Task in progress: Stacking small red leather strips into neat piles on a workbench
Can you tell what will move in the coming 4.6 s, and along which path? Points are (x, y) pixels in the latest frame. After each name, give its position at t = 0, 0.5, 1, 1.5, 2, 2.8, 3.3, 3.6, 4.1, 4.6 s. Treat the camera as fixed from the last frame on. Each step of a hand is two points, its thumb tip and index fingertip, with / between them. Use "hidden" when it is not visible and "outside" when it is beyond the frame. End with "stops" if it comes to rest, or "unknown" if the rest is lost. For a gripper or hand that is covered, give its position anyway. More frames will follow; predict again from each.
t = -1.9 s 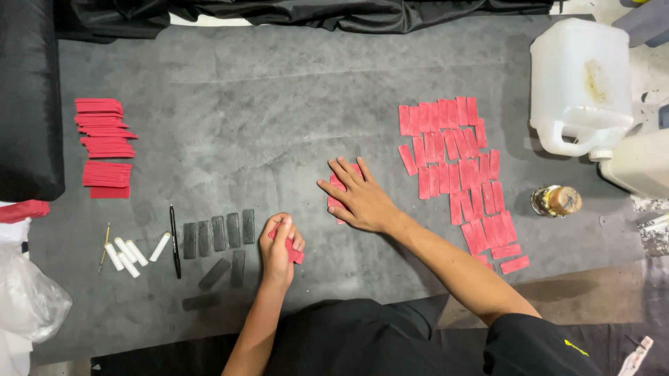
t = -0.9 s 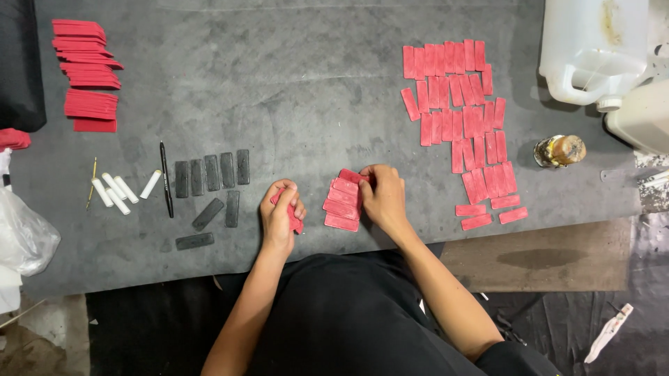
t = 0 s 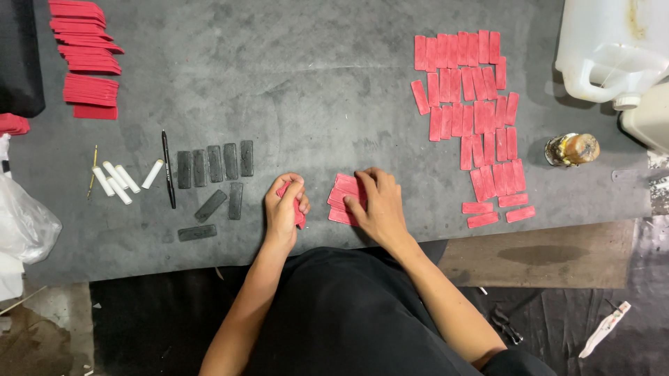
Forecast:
stack of red leather strips: (292, 204) (292, 204) (292, 205) (324, 206) (330, 201) (320, 205) (322, 201) (319, 200) (328, 162) (330, 166)
bunch of loose red leather strips: (348, 196) (346, 201) (352, 197) (338, 200) (333, 199) (340, 199) hidden hidden hidden hidden
left hand: (302, 181)/(301, 179) (302, 182)/(300, 179) (302, 183)/(301, 180) (308, 170)/(334, 180) (322, 176)/(330, 182) (313, 174)/(320, 178) (303, 175)/(322, 178) (285, 179)/(323, 186) (308, 168)/(312, 150) (330, 186)/(322, 147)
right hand: (347, 198)/(357, 176) (343, 208)/(354, 191) (350, 204)/(354, 193) (328, 206)/(335, 197) (328, 202)/(330, 198) (351, 192)/(340, 194) (326, 202)/(341, 187) (324, 205)/(317, 195) (338, 174)/(334, 147) (329, 180)/(329, 149)

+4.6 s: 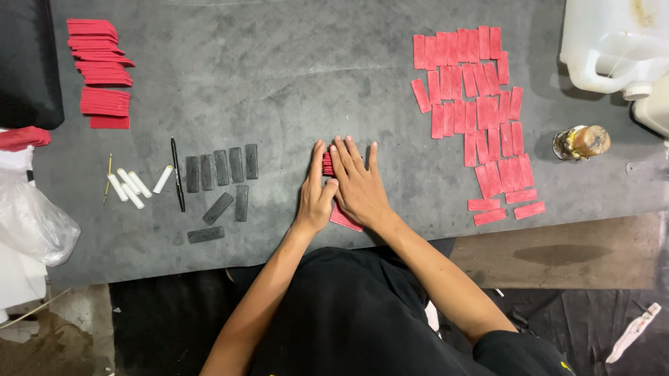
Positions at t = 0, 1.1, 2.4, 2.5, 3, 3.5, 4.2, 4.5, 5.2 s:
stack of red leather strips: (332, 164) (334, 162) (336, 165) (338, 164) (351, 162) (352, 163) (346, 159) (347, 160) (333, 188)
left hand: (333, 183)/(324, 146) (315, 169)/(318, 139) (328, 177)/(327, 144) (334, 176)/(339, 150) (338, 176)/(347, 152) (337, 175)/(346, 151) (333, 170)/(342, 148) (333, 172)/(343, 151) (345, 191)/(347, 173)
right hand: (332, 178)/(330, 147) (332, 173)/(331, 146) (337, 176)/(337, 143) (336, 175)/(340, 142) (344, 177)/(365, 139) (351, 178)/(363, 139) (349, 170)/(350, 141) (350, 168)/(349, 145) (352, 191)/(344, 189)

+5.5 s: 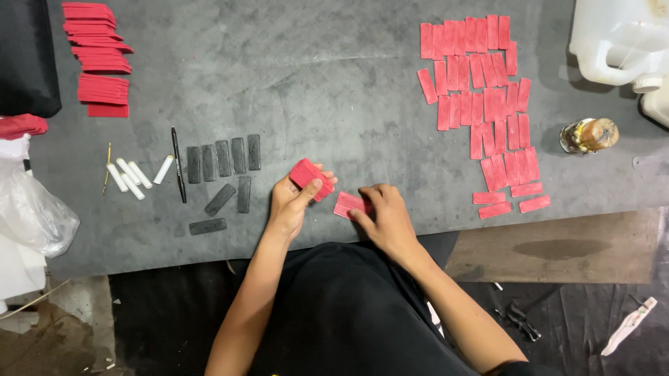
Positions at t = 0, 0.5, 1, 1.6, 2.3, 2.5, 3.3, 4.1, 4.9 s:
stack of red leather strips: (311, 180) (305, 192) (325, 197) (322, 201) (308, 192) (311, 195) (329, 219) (308, 190) (132, 11)
few red leather strips: (351, 207) (352, 206) (356, 190) (339, 191) (345, 194) (343, 190) hidden hidden hidden
left hand: (321, 178)/(320, 167) (317, 191)/(314, 176) (337, 198)/(335, 183) (336, 198)/(340, 183) (317, 189)/(314, 176) (326, 194)/(321, 180) (345, 222)/(347, 210) (317, 187)/(317, 171) (304, 200)/(303, 182)
right hand: (352, 212)/(361, 192) (357, 213)/(361, 202) (353, 197)/(351, 186) (333, 209)/(339, 199) (346, 211)/(354, 182) (345, 200)/(345, 187) (328, 244)/(322, 189) (325, 191)/(316, 183) (131, 18)/outside

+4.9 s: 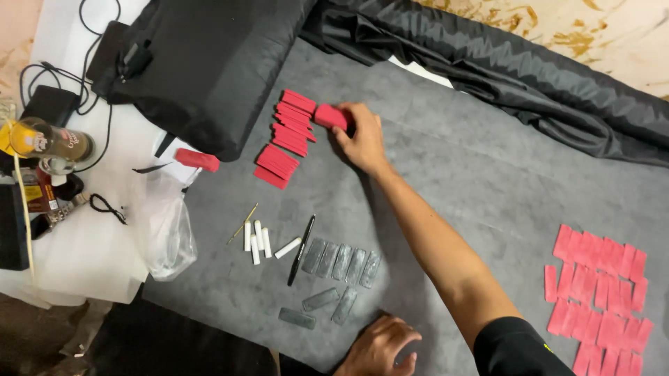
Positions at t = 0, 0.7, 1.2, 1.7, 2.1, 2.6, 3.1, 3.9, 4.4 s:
small stack of red leather strips: hidden hidden hidden hidden hidden (509, 327) (480, 354) (484, 357) (493, 363)
row of red leather strips: hidden hidden hidden hidden (528, 270) (427, 313) (412, 334) stops
cluster of red leather strips: hidden hidden (589, 256) (589, 256) (561, 244) (452, 277) (445, 272) stops
left hand: (412, 355)/(417, 336) (417, 348)/(424, 340) (452, 327)/(461, 320) (479, 333)/(491, 327) (473, 329)/(482, 322) (428, 304)/(433, 293) (421, 320)/(429, 309) (419, 331)/(431, 324) (420, 338)/(436, 331)
right hand: (336, 129)/(339, 108) (414, 227)/(416, 214) outside (630, 356)/outside (580, 230)/(616, 235) (468, 270)/(506, 260) (508, 350)/(526, 333) (480, 364)/(499, 356) (486, 368)/(494, 364)

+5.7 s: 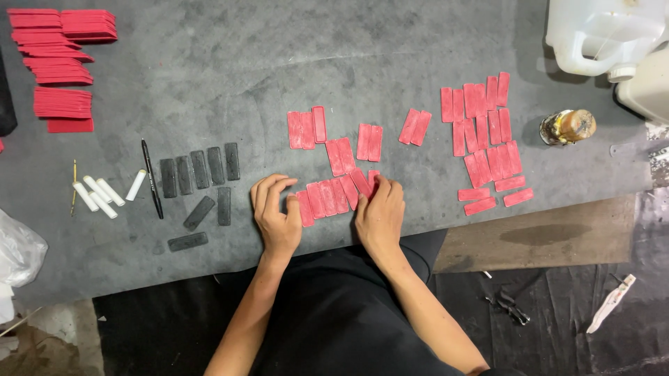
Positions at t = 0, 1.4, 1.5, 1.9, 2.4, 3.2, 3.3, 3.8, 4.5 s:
small stack of red leather strips: (366, 184) (381, 142) (372, 137) (359, 136) (390, 145) (370, 181) (368, 183) (368, 184) (398, 187)
left hand: (288, 194)/(295, 184) (288, 199)/(296, 187) (288, 200)/(296, 188) (291, 196)/(299, 184) (335, 174)/(340, 163) (350, 179)/(349, 176) (349, 179)/(349, 177) (342, 179)/(341, 177) (343, 191)/(338, 161)
right hand: (363, 197)/(378, 177) (378, 151)/(386, 152) (365, 146)/(381, 142) (359, 144)/(369, 134) (369, 159)/(373, 159) (363, 176)/(359, 184) (361, 178)/(355, 191) (364, 187)/(373, 160) (392, 191)/(396, 181)

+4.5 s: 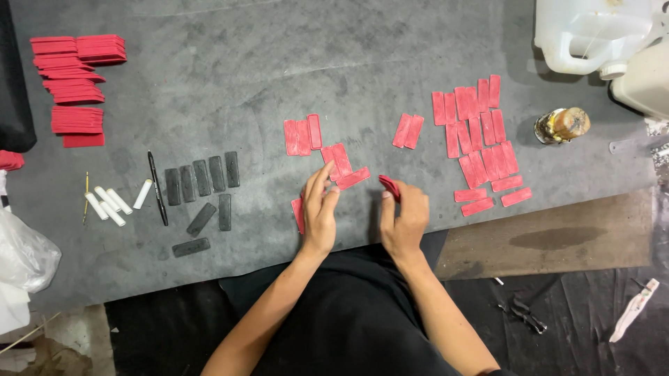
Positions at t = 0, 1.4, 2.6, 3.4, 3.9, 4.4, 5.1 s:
small stack of red leather strips: (390, 188) (318, 215) (284, 201) (282, 193) (280, 191) (268, 200) (275, 211)
pair of red leather strips: (337, 160) (337, 160) (329, 158) (314, 172) (299, 207) hidden hidden
single red leather strip: (354, 178) (354, 178) (354, 178) (354, 178) (354, 178) (338, 187) hidden
left hand: (335, 193)/(331, 164) (330, 203)/(334, 205) (279, 184)/(286, 181) (279, 182)/(280, 173) (284, 183)/(287, 175) (274, 190)/(269, 184) (287, 211)/(284, 202)
right hand: (384, 192)/(388, 182) (312, 242)/(322, 175) (326, 168)/(335, 170) (323, 177)/(316, 187) (299, 194)/(298, 197) (340, 196)/(343, 194) (317, 215)/(319, 195)

